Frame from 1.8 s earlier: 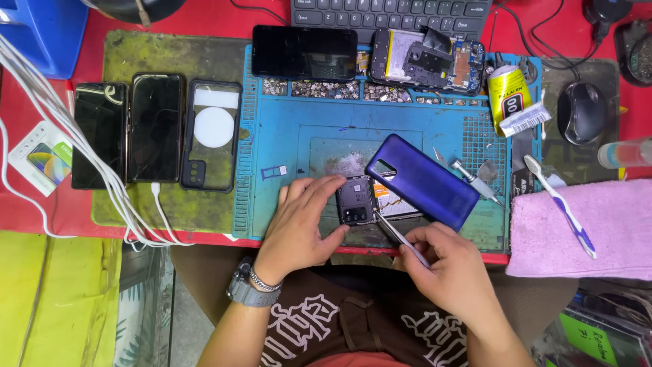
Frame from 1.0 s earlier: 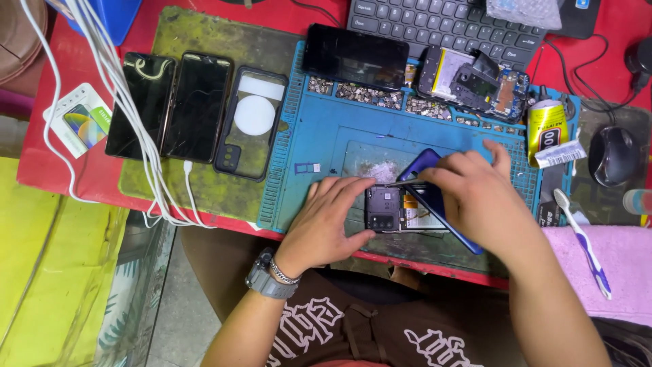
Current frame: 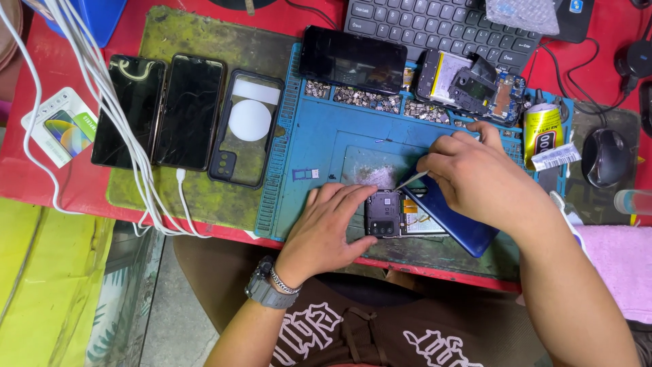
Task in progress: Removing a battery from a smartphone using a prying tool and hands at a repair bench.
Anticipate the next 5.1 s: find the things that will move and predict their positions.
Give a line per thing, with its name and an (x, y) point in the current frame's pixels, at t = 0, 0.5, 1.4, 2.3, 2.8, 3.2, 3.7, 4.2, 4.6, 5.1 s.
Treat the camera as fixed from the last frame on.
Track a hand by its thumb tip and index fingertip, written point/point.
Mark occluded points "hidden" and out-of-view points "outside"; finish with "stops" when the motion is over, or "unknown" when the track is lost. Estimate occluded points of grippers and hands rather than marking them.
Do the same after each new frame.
metal tweezers: (415, 178) (409, 172) (399, 174) (402, 207) (403, 225) (405, 228) (407, 231) (414, 234) (417, 238) (420, 238)
black motherboard cover plate: (383, 213) (383, 213) (383, 213) (387, 213) (385, 214) (393, 218) (358, 233) (295, 173) (317, 139) (316, 141)
left hand: (373, 242)/(375, 188) (375, 241)/(376, 189) (374, 243)/(381, 189) (369, 248)/(379, 187) (370, 247)/(378, 185) (402, 230)/(389, 200) (362, 219)/(365, 211) (281, 196)/(273, 206) (283, 163)/(299, 152) (342, 219)/(350, 197)
right hand: (435, 173)/(423, 174) (436, 162)/(424, 175) (406, 165)/(406, 167) (434, 233)/(431, 216) (409, 254)/(412, 227) (412, 253)/(413, 228) (413, 252)/(412, 229) (423, 256)/(423, 236) (424, 259)/(426, 240) (426, 260)/(430, 242)

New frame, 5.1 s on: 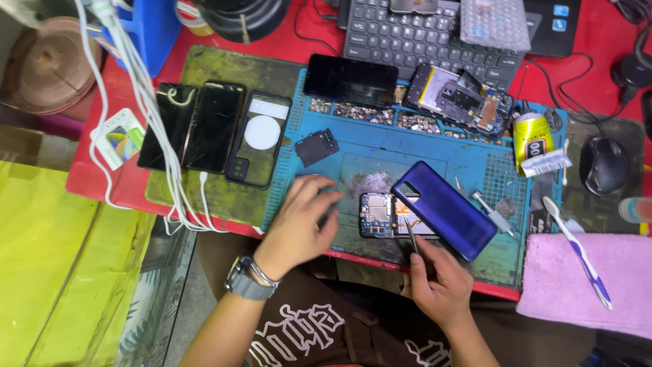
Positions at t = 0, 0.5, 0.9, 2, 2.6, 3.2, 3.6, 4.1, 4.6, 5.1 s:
metal tweezers: (413, 239) (421, 241) (419, 241) (486, 181) stops
blue phone back cover: (444, 211) (444, 211) (444, 211) (444, 211) (444, 211) (444, 211) (444, 211) (444, 211) (443, 209) (369, 157)
opened smartphone with battery: (403, 217) (404, 218) (405, 219) (404, 216) (408, 220) (418, 224) (419, 226) (417, 221) stops
grey precision screwdriver: (494, 215) (494, 215) (494, 215) (493, 210) (565, 241) stops
left hand: (335, 214)/(343, 195) (384, 242)/(387, 214) (384, 244)/(387, 215) (378, 241)/(380, 212) (378, 231)/(381, 232) (383, 230)/(386, 231) (383, 227)/(384, 230) (381, 226)/(393, 209) (392, 191)/(396, 198) (315, 133)/(326, 125)
right hand: (416, 257)/(420, 240) (425, 260)/(428, 242) (424, 259)/(428, 242) (506, 232)/(504, 207) (560, 256)/(572, 243) (561, 256)/(575, 243) stops

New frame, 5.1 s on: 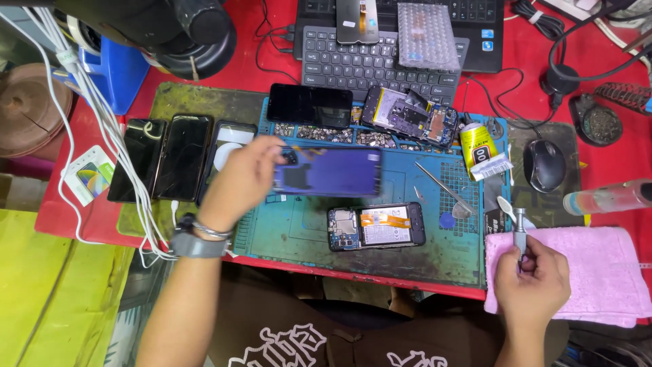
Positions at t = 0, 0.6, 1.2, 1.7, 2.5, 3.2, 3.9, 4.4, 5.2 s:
blue phone back cover: (326, 171) (291, 157) (268, 171) (252, 164) (277, 152) stops
opened smartphone with battery: (376, 226) (376, 226) (376, 226) (376, 226) (376, 226) (374, 225) (356, 227) (349, 226) (310, 236)
grey precision screwdriver: (520, 236) (519, 237) (518, 237) (518, 237) (518, 236) (519, 237) (521, 241) (513, 243) (495, 247)
left hand: (273, 153)/(285, 145) (241, 153)/(248, 163) (224, 197)/(226, 191) (204, 182)/(207, 181) (234, 128)/(229, 122) (349, 255)/(345, 220) (333, 255)/(332, 224) (341, 245)/(333, 227) (342, 251)/(329, 239)
right hand: (517, 250)/(529, 237) (516, 250)/(528, 235) (516, 251)/(527, 236) (514, 251)/(525, 236) (516, 250)/(528, 235) (517, 247)/(532, 238) (522, 254)/(534, 241) (521, 262)/(530, 257) (330, 196)/(322, 194)

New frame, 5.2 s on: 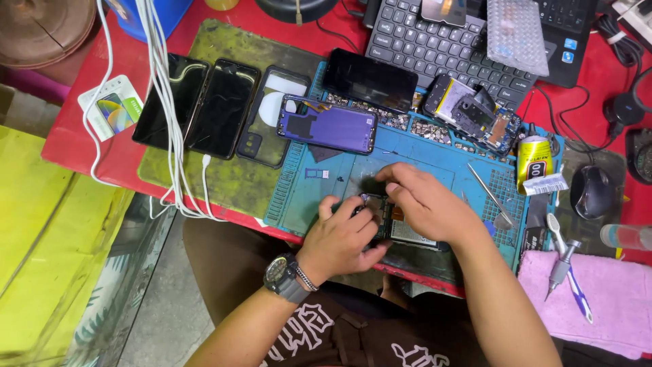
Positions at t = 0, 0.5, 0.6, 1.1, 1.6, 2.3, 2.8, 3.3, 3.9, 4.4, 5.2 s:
right hand: (392, 183)/(377, 179) (371, 171)/(362, 174) (371, 171)/(362, 173) (391, 175)/(372, 180) (380, 181)/(368, 179) (365, 191)/(366, 191) (366, 178)/(358, 181) (378, 185)/(363, 184) (367, 192)/(366, 195) (363, 185)/(357, 188) (358, 193)/(362, 195)

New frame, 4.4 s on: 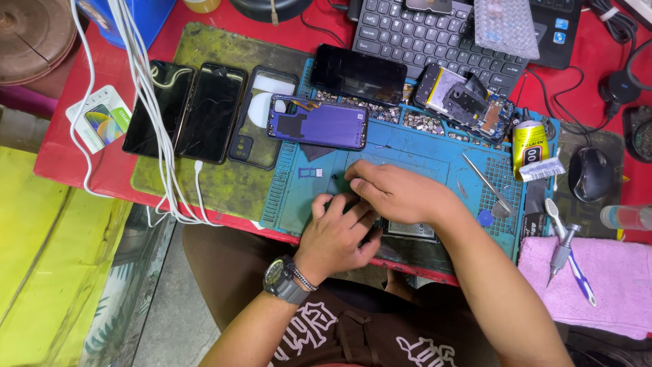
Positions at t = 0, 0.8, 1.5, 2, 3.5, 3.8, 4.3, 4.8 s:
opened smartphone with battery: (398, 227) (398, 227) (398, 227) (398, 227) (447, 251) (446, 245) (458, 229) (454, 219)
bubble wrap sleeve: (504, 24) (504, 24) (504, 24) (504, 24) (504, 24) (504, 24) (504, 24) (511, 11)
left hand: (378, 225)/(373, 215) (376, 228)/(368, 222) (378, 227)/(373, 212) (378, 229)/(375, 212) (382, 249)/(385, 201) (376, 251)/(385, 204) (424, 107)/(419, 96) (489, 46)/(509, 19)
right hand: (355, 180)/(349, 183) (350, 188)/(355, 190) (416, 226)/(414, 204) (408, 228)/(407, 208) (457, 218)/(450, 210) (465, 212)/(504, 191) (443, 220)/(448, 212) (448, 215)/(447, 208)

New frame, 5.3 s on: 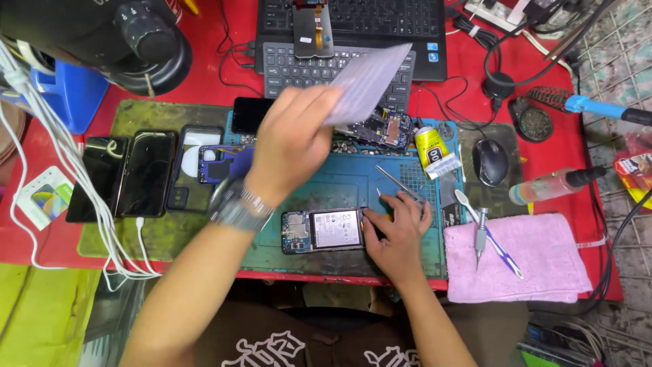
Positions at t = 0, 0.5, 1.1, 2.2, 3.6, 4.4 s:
opened smartphone with battery: (328, 229) (281, 237) (281, 237) (281, 237) (281, 237) (307, 237)
bubble wrap sleeve: (365, 85) (284, 239) (288, 258) (353, 224) (284, 225) (284, 225)
black replacement phone screen: hidden (286, 240) (289, 259) (234, 250) (336, 261) (384, 224)
left hand: (324, 109)/(343, 94) (253, 265)/(265, 261) (263, 269)/(260, 233) (189, 261)/(186, 257) (293, 292)/(307, 248) (298, 260)/(299, 220)
right hand: (366, 217)/(365, 215) (375, 230)/(380, 212) (318, 291)/(305, 236) (393, 251)/(379, 215) (350, 293)/(341, 257) (395, 251)/(381, 222)

